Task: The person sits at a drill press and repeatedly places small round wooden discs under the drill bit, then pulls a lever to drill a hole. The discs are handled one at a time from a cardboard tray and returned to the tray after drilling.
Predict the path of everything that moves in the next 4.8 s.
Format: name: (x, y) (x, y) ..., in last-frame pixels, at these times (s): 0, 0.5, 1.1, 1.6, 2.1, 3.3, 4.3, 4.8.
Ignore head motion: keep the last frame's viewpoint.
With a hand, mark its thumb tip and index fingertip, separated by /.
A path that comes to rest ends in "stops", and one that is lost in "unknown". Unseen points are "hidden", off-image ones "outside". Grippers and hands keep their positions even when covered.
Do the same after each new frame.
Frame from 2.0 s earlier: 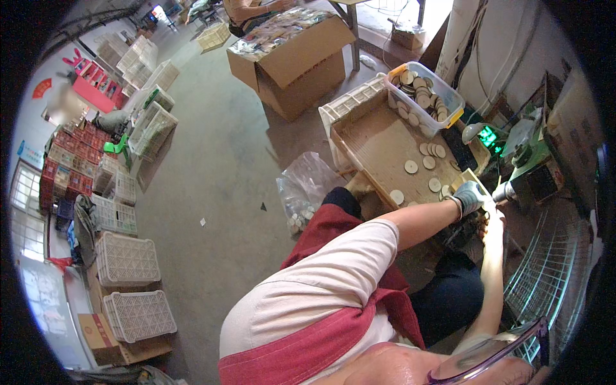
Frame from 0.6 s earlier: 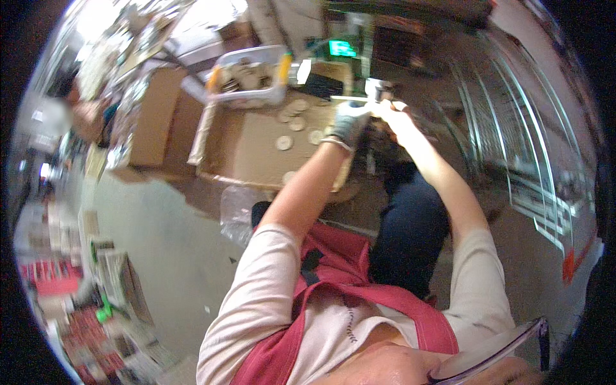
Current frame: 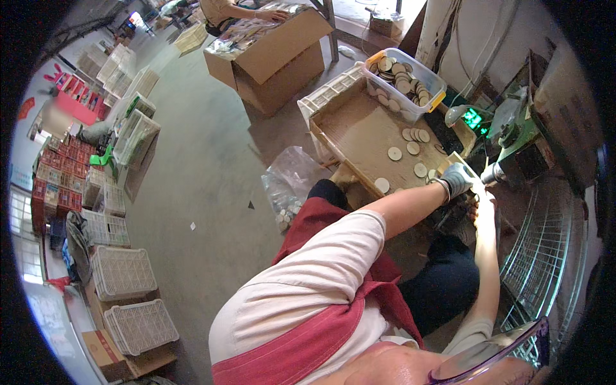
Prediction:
left hand: (478, 182)/(468, 179) (479, 183)/(471, 181) (478, 182)/(469, 179) (478, 184)/(469, 182) (467, 183)/(465, 178) stops
right hand: (478, 185)/(476, 190) (480, 185)/(480, 197) (478, 184)/(477, 192) (478, 186)/(477, 194) (473, 182)/(474, 192) (474, 182)/(474, 191) (593, 168)/(588, 167) (586, 198)/(580, 197)

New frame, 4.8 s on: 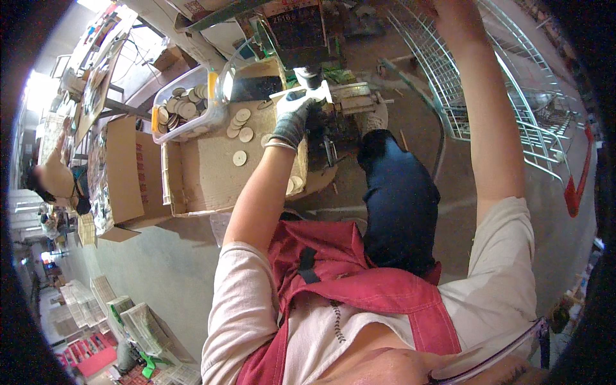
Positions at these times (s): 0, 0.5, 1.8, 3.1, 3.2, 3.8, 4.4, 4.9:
thin wooden stick: hidden (433, 36) hidden (471, 34) (472, 36) (464, 20) (438, 13) (438, 14)
drill press feed lever: hidden (384, 48) (385, 8) (426, 29) (424, 28) (406, 36) (393, 28) (394, 31)
stack of wooden discs: (317, 93) (316, 94) (314, 90) (262, 114) (256, 117) (164, 112) hidden hidden
stack of wooden discs: (238, 121) (238, 121) (238, 121) (238, 121) (238, 121) (238, 121) (233, 119) (222, 158)
left hand: (312, 97)/(313, 95) (311, 98)/(310, 97) (311, 95)/(308, 92) (254, 118)/(268, 118) (249, 122)/(263, 120) (157, 116)/(165, 112) (252, 125)/(244, 111) (233, 158)/(218, 152)
right hand: outside (412, 59)/(400, 59) outside (435, 40)/(422, 35) (436, 40)/(422, 35) (425, 36)/(424, 56) (405, 39)/(419, 73) (403, 38)/(417, 71)

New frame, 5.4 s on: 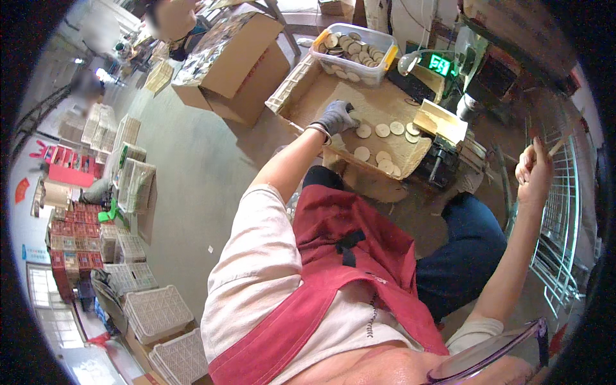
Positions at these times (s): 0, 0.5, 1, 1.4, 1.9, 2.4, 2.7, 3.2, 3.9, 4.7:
thin wooden stick: (560, 142) (561, 144) (567, 137) (562, 143) (561, 145) (560, 147) (559, 141) (559, 141) (495, 171) (395, 149)
stack of wooden discs: (348, 114) (351, 121) (376, 127) (388, 125) (396, 129) (368, 130) (368, 131) (394, 124) (381, 132) (376, 128)
left hand: (359, 124)/(352, 113) (359, 129)/(359, 117) (376, 140)/(374, 127) (388, 138)/(387, 120) (398, 143)/(394, 120) (371, 136)/(373, 119) (370, 138)/(371, 122) (394, 133)/(394, 113) (382, 137)/(380, 121) (380, 135)/(375, 124)
right hand: (538, 137)/(533, 158) (539, 137)/(533, 161) (538, 139)/(533, 164) (538, 142)/(532, 162) (538, 141)/(532, 165) (537, 142)/(531, 164) (535, 141)/(526, 135) (535, 143)/(527, 140) (478, 186)/(477, 190) (404, 171)/(405, 166)

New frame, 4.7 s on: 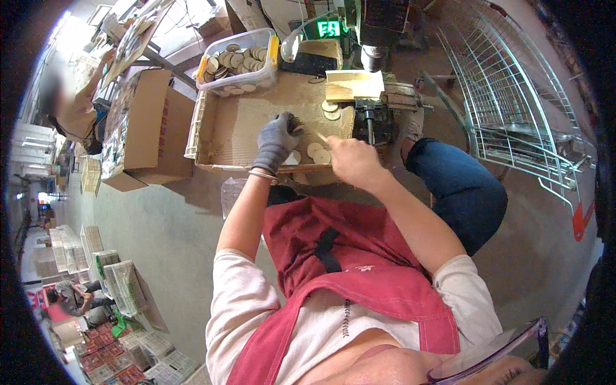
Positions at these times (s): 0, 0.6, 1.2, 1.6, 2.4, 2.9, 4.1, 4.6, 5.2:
thin wooden stick: (320, 137) (335, 116) (361, 112) (372, 122) (494, 102) (498, 101) (492, 93) (492, 77) (492, 58)
stack of wooden discs: (294, 125) (290, 129) (296, 120) (336, 91) (340, 82) (361, 83) stops
left hand: (301, 129)/(291, 121) (298, 135)/(291, 127) (316, 126)/(305, 117) (355, 96)/(347, 94) (348, 84)/(347, 78) (366, 92)/(361, 79) (369, 89)/(361, 85) stops
right hand: (340, 153)/(339, 147) (352, 146)/(347, 129) (371, 133)/(367, 118) (379, 154)/(375, 133) (498, 133)/(494, 108) (503, 135)/(497, 111) (503, 131)/(491, 108) (485, 2)/(479, 11) outside

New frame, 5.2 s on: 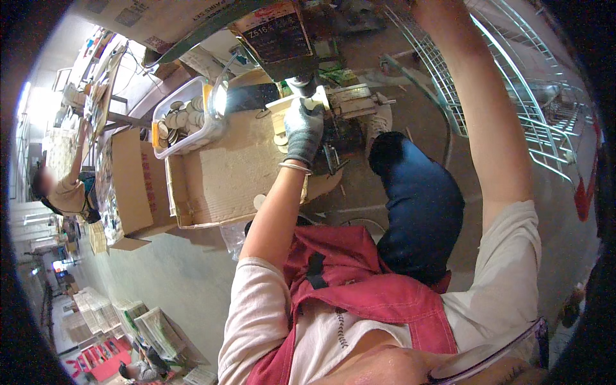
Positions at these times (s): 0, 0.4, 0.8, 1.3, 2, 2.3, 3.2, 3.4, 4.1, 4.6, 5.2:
thin wooden stick: (437, 45) (430, 24) (425, 46) (369, 52) (386, 52) (401, 46) (464, 27) (454, 25) outside (435, 9) (427, 17)
drill press feed lever: hidden hidden (390, 49) (364, 53) (369, 57) (379, 52) (423, 30) (415, 34) (381, 30) (395, 31) (392, 30)
stack of wooden discs: (310, 103) (310, 103) (310, 103) (309, 103) (311, 102) (311, 99) (283, 130) (239, 127) hidden hidden hidden
stack of wooden discs: (280, 141) (280, 141) (280, 141) (280, 141) (280, 141) (280, 141) (280, 141) (280, 141) (282, 149) (258, 146) (260, 193)
left hand: (321, 106)/(309, 103) (321, 106)/(309, 101) (322, 105)/(310, 102) (321, 103)/(309, 100) (323, 104)/(310, 102) (321, 99)/(309, 99) (277, 129)/(282, 129) (231, 134)/(237, 135) (293, 149)/(278, 139) (261, 146)/(257, 145) (269, 198)/(260, 186)
right hand: outside outside (423, 60)/(402, 53) (384, 82)/(377, 79) (400, 92)/(394, 101) outside (445, 40)/(426, 32) (443, 44)/(418, 36) (416, 40)/(393, 39) (431, 41)/(403, 39) (421, 38)/(394, 33)

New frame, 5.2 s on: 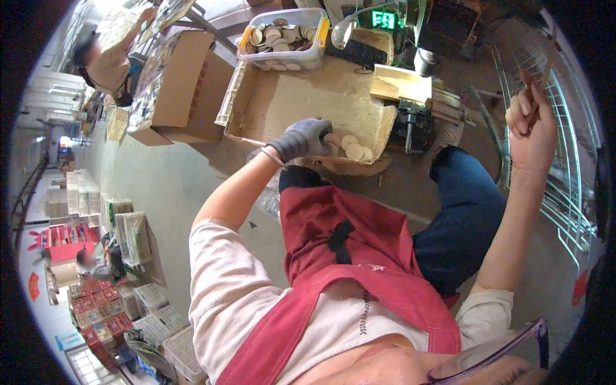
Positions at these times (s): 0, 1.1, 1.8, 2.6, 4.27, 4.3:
thin wooden stick: (546, 75) (539, 82) (540, 84) (545, 81) (411, 119) (403, 118)
stack of wooden discs: (327, 138) (361, 148) (308, 119) (306, 117) (296, 111) (298, 110)
left hand: (330, 148)/(326, 133) (358, 158)/(365, 143) (307, 125)/(305, 110) (304, 123)/(304, 114) (302, 117)/(299, 105) (304, 116)/(302, 103)
right hand: (536, 85)/(520, 70) (534, 85)/(515, 70) (534, 85)/(516, 70) (536, 87)/(519, 74) (406, 142)/(410, 124) (403, 141)/(405, 123)

